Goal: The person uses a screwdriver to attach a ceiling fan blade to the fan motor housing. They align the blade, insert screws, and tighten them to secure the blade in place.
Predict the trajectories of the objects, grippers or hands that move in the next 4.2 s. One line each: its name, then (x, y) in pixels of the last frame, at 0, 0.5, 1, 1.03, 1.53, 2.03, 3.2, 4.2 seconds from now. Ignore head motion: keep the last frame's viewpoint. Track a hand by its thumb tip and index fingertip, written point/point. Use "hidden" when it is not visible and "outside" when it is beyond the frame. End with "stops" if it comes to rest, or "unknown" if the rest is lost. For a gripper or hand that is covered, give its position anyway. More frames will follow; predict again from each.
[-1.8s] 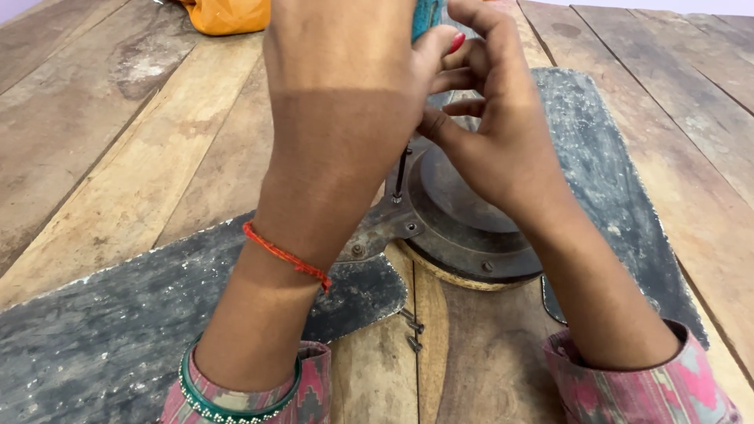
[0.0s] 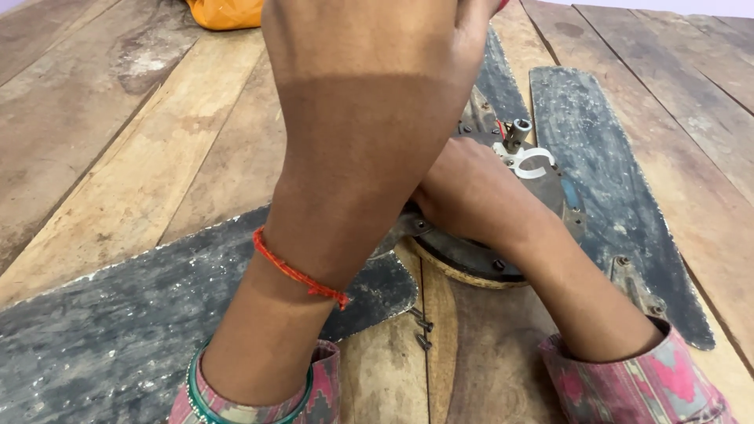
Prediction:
right hand: (411, 177)/(403, 167) (419, 181)/(396, 169) (413, 181)/(403, 169) (414, 178)/(403, 169) (421, 186)/(397, 168) (418, 178)/(401, 176) (467, 318)/(447, 305) (397, 262)/(381, 255)

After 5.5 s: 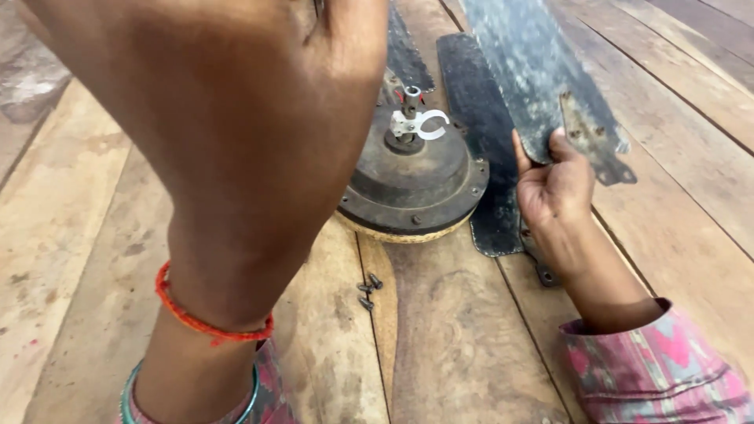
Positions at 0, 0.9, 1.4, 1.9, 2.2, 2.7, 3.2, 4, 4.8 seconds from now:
blue-handled screwdriver: hidden hidden hidden hidden hidden outside (512, 0) (537, 28) (537, 3)
round fan motor housing: (408, 171) (408, 171) (408, 171) (406, 167) (408, 172) (395, 170) (415, 190) (375, 163) (375, 163)
dark grey fan blade: (530, 59) (498, 96) (527, 110) stops
dark grey fan blade: (401, 47) (401, 47) (401, 47) (405, 47) (458, 33) (627, 131) (637, 213) (709, 206) (709, 206)
left hand: (284, 15)/(274, 33) (331, 13)/outside (328, 3)/outside outside outside (442, 23)/outside (489, 44)/outside (516, 41)/outside outside
right hand: (563, 127)/(548, 120) (526, 153)/(505, 168) (486, 181)/(480, 200) (468, 132)/(458, 121) (470, 162)/(478, 146) (394, 242)/(444, 195) (401, 260)/(432, 198) (458, 192)/(468, 114) (511, 43)/(505, 4)

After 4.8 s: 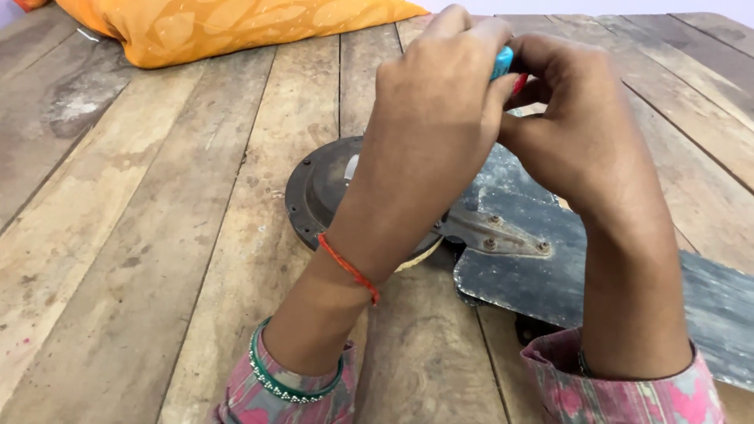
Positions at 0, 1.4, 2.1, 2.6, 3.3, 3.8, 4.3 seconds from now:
blue-handled screwdriver: (495, 77) (489, 92) (479, 131) (484, 113) (471, 126) (466, 160) (467, 162)
left hand: (518, 75)/(502, 48) (508, 69)/(507, 47) (511, 76)/(509, 49) (522, 77)/(498, 41) (510, 52)/(478, 39) (513, 58)/(537, 21) (524, 70)/(525, 40)
right hand: (475, 109)/(468, 75) (472, 97)/(472, 58) (469, 111)/(483, 72) (471, 113)/(472, 70) (452, 117)/(460, 82) (476, 115)/(499, 53) (470, 101)/(486, 61)

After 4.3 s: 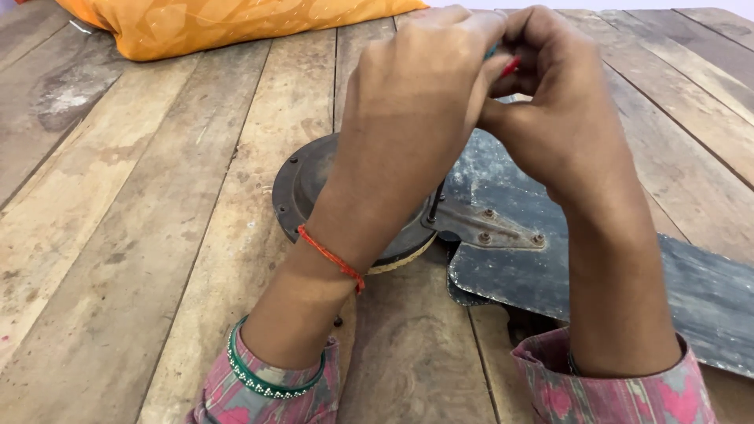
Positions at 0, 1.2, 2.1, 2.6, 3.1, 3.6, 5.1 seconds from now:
blue-handled screwdriver: (454, 153) (467, 115) (457, 119) stops
left hand: (510, 55)/(511, 23) (495, 46)/(520, 24) (490, 54)/(475, 25) (481, 51)/(507, 13) (499, 40)/(491, 4) (512, 40)/(483, 3) (504, 39)/(488, 6)
right hand: (457, 90)/(473, 48) (459, 97)/(466, 46) (449, 96)/(467, 51) (469, 86)/(483, 27) (463, 77)/(485, 8) (461, 86)/(487, 8) (451, 95)/(477, 14)

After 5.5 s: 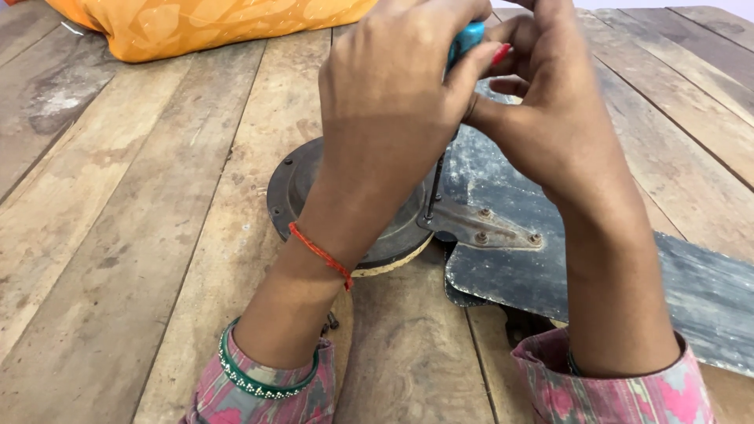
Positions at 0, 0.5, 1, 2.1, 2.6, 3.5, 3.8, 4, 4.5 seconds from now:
blue-handled screwdriver: (455, 127) (450, 127) (451, 131) hidden hidden hidden (435, 107) (454, 115) (464, 116)
left hand: (495, 42)/(475, 7) (491, 33)/outside (494, 41)/(495, 1) (402, 7)/(395, 3) (387, 45)/(392, 26) (427, 33)/(406, 18) (466, 32)/outside (486, 47)/(468, 7) (502, 63)/(495, 36)
right hand: (442, 97)/outside (441, 101)/(471, 5) (455, 103)/(469, 19) (436, 219)/(430, 209) (336, 289)/(321, 282) (414, 257)/(416, 247) (439, 179)/(463, 143) (456, 167)/(486, 141) (464, 129)/(475, 107)

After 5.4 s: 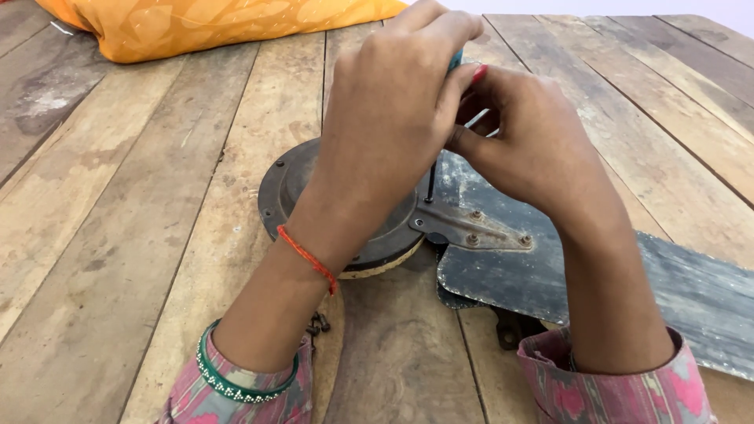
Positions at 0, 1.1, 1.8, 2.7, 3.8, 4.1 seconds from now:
blue-handled screwdriver: (443, 135) (434, 169) (433, 178) hidden (446, 127) (452, 124)
left hand: (478, 60)/(476, 28) (476, 55)/(480, 21) (481, 56)/(486, 21) (492, 45)/(493, 31) (486, 36)/(471, 26) (502, 46)/(467, 34)
right hand: (448, 130)/(454, 108) (447, 122)/(453, 101) (455, 125)/(461, 107) (475, 74)/(484, 53) (442, 109)/(453, 78) (440, 117)/(449, 95)

